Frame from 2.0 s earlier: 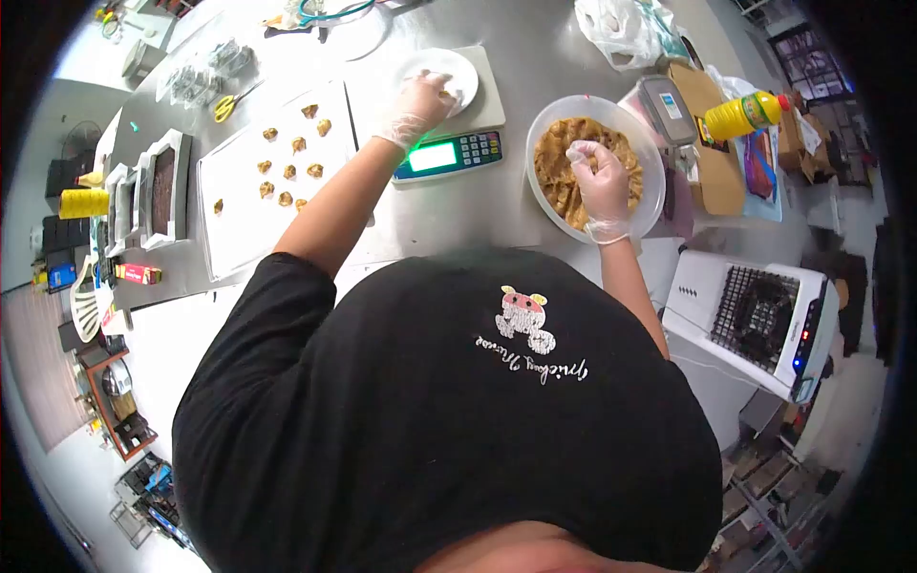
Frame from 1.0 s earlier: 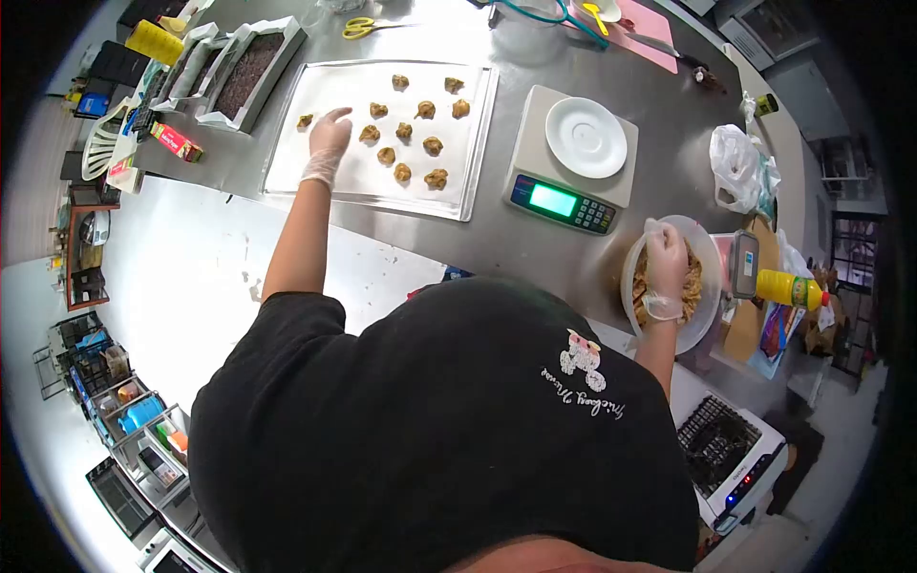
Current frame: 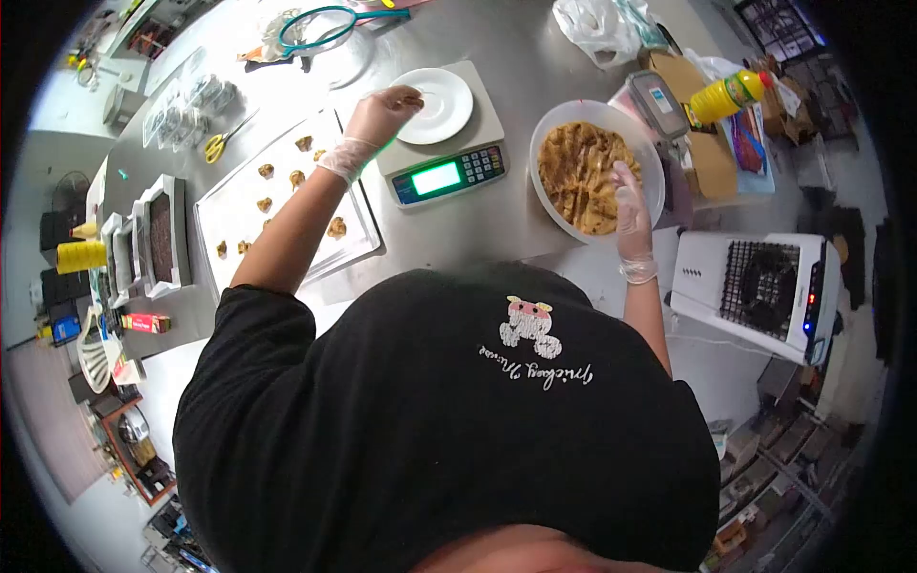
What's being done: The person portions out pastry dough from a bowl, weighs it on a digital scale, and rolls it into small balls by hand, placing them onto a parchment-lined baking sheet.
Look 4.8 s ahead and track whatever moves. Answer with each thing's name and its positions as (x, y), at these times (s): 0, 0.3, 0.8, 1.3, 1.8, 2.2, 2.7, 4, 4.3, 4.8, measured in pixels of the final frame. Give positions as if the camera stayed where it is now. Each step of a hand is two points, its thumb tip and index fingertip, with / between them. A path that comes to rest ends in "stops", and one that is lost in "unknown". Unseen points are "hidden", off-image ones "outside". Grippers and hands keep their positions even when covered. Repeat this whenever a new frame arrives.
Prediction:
small brown dough portion: (411, 99) (421, 108) (435, 105) stops
left hand: (421, 107)/(419, 99) (413, 107)/(421, 105) (414, 90)/(421, 78) (409, 93)/(413, 86) (540, 118)/(543, 114) (549, 105)/(566, 102) (538, 118)/(553, 115) (274, 178)/(278, 179) (567, 183)/(569, 161) (568, 181)/(569, 179)
right hand: (622, 192)/(618, 166) (622, 207)/(622, 184) (618, 206)/(619, 190) (616, 209)/(616, 192) (616, 212)/(620, 191) (616, 212)/(618, 192) (615, 217)/(616, 195) (624, 206)/(621, 184) (653, 190)/(668, 172) (654, 190)/(669, 174)

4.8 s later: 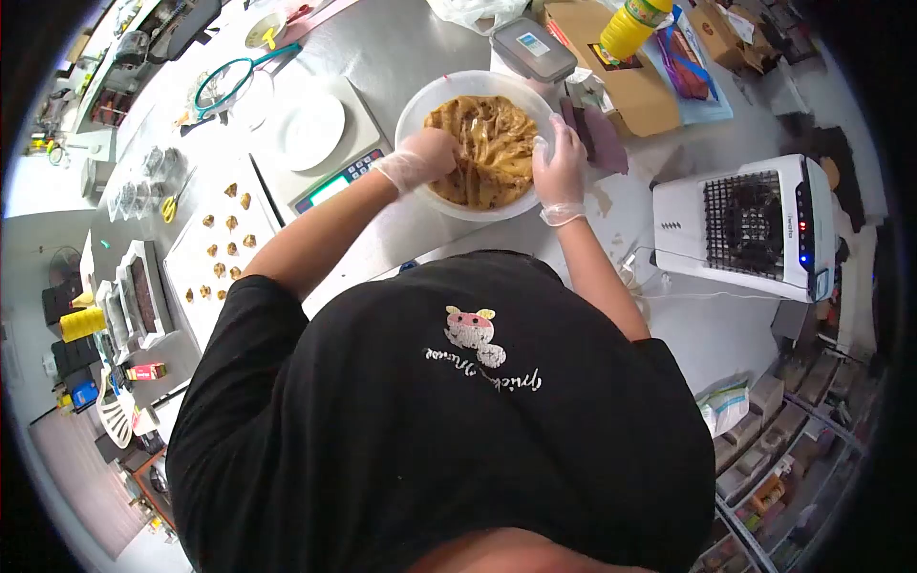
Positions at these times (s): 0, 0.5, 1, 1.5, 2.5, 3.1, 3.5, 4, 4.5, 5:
small brown dough portion: hidden (363, 98) (294, 132) (306, 134) (296, 115) stops
left hand: (446, 162)/(451, 159) (357, 105)/(362, 84) (293, 126)/(295, 120) (302, 134)/(304, 126) (273, 125)/(275, 112) (277, 121)/(280, 115) (286, 106)/(293, 102) (296, 110)/(300, 105) (258, 103)/(259, 86) (260, 124)/(268, 116)

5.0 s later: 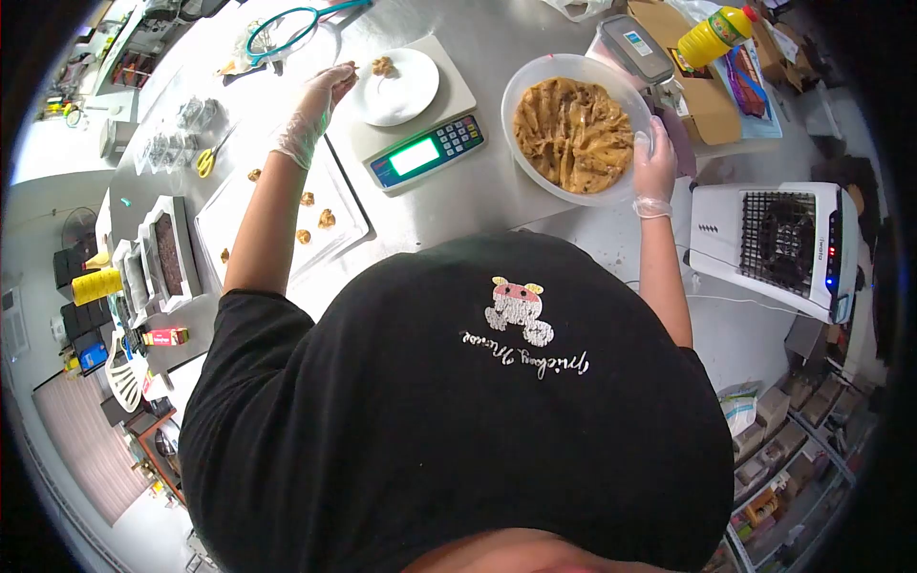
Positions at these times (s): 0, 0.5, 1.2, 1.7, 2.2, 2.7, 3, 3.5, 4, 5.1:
small brown dough portion: (381, 66) (381, 66) (381, 66) (381, 66) (383, 65) (233, 231) stops
small brown dough portion: hidden hidden hidden hidden hidden (346, 77) (342, 151) (279, 256) (244, 315) (277, 169)
left hand: (347, 70)/(352, 63) (359, 62)/(363, 56) (368, 56)/(370, 51) (370, 55)/(373, 52) (375, 64)/(378, 63) (333, 75)/(335, 64) (334, 156)/(337, 146) (280, 264)/(282, 248) (246, 317)/(249, 302) (279, 169)/(286, 153)
right hand: (642, 136)/(653, 121) (643, 137)/(654, 120) (643, 138)/(654, 121) (643, 138)/(654, 120) (642, 138)/(654, 121) (640, 137)/(652, 121) (633, 106)/(635, 84) (373, 79)/(365, 74) (309, 85)/(309, 81) (438, 169)/(425, 140)

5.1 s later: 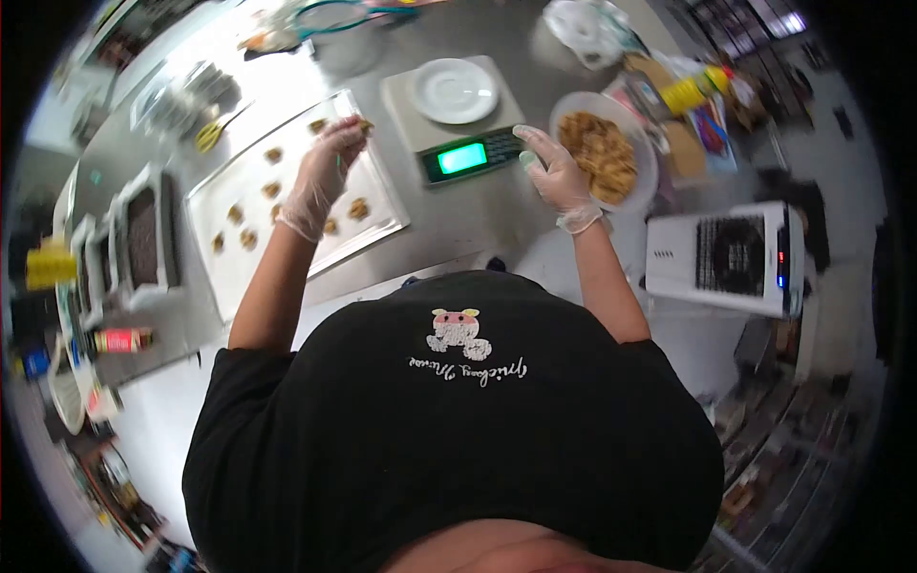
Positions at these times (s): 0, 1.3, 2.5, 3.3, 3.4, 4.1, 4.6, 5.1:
small brown dough portion: (364, 127) (482, 80) (415, 84) (256, 176) stops
left hand: (354, 133)/(358, 120) (588, 175)/(585, 174) (423, 74)/(419, 67) (433, 61)/(433, 54) (431, 62)/(431, 55) (590, 189)/(579, 186) (442, 86)/(440, 81) (317, 102)/(312, 94)
right hand: (529, 161)/(520, 135) (651, 167)/(648, 155) (648, 167)/(645, 153) stops

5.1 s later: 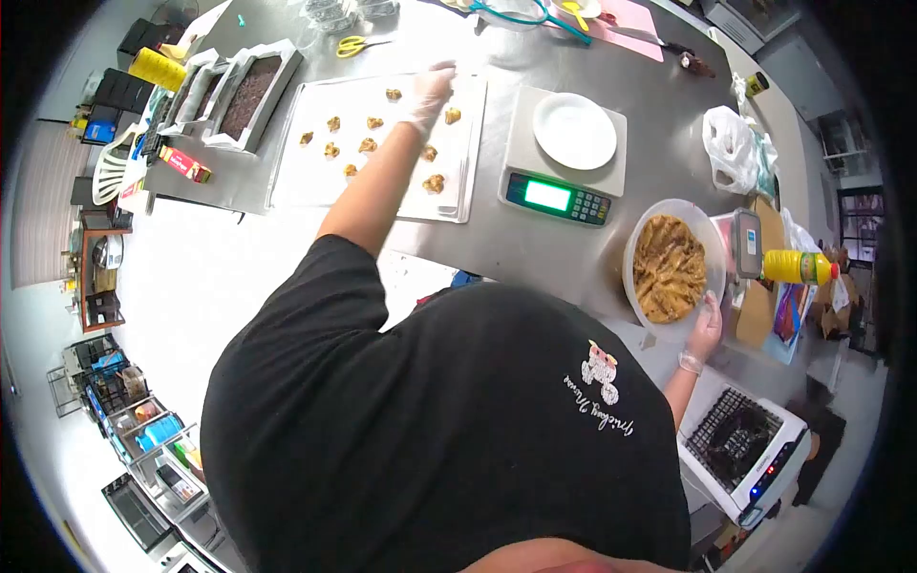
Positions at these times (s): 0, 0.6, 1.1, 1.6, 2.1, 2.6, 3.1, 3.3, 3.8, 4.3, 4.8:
small brown dough portion: hidden hidden hidden hidden (625, 138) (583, 138) (600, 124) (594, 133) (578, 137) stops
left hand: (451, 72)/(452, 63) (429, 44)/(437, 41) (660, 313)/(680, 298) (671, 272)/(674, 263) (621, 142)/(621, 130) (576, 129)/(575, 128) (594, 111)/(597, 108) (590, 132)/(591, 117) (571, 132)/(572, 129) (573, 105)/(573, 105) (567, 113)/(571, 110)
right hand: (705, 314)/(709, 294) (707, 317)/(710, 296) (712, 317)/(726, 304) stops

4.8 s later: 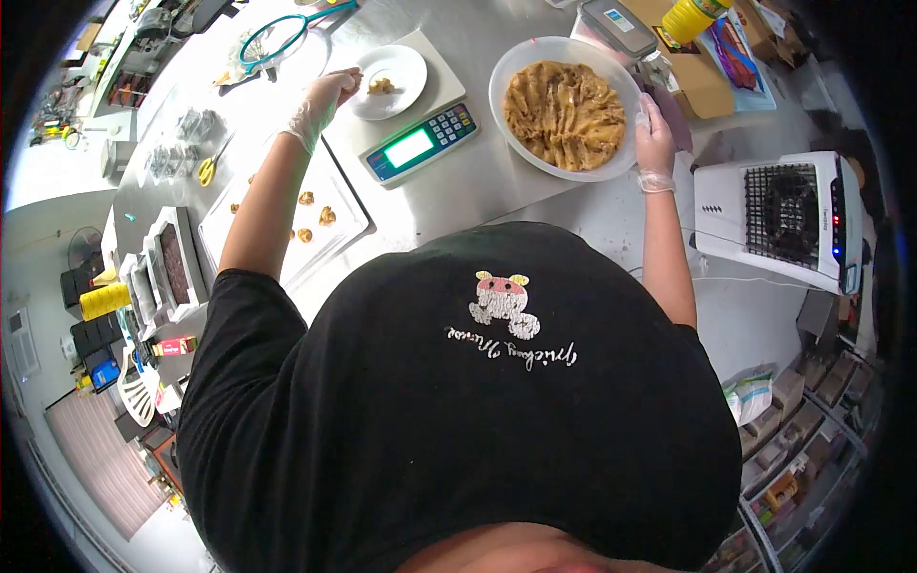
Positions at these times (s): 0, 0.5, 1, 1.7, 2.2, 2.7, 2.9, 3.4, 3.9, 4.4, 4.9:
left hand: (355, 80)/(361, 72) (370, 78)/(372, 71) (375, 81)/(377, 78) (351, 72)/(360, 62) (320, 117)/(322, 108) (292, 167)/(300, 156) (309, 140)/(314, 127) (378, 84)/(381, 77) (352, 69)/(362, 70) (362, 74)/(366, 72) (370, 86)/(375, 82)

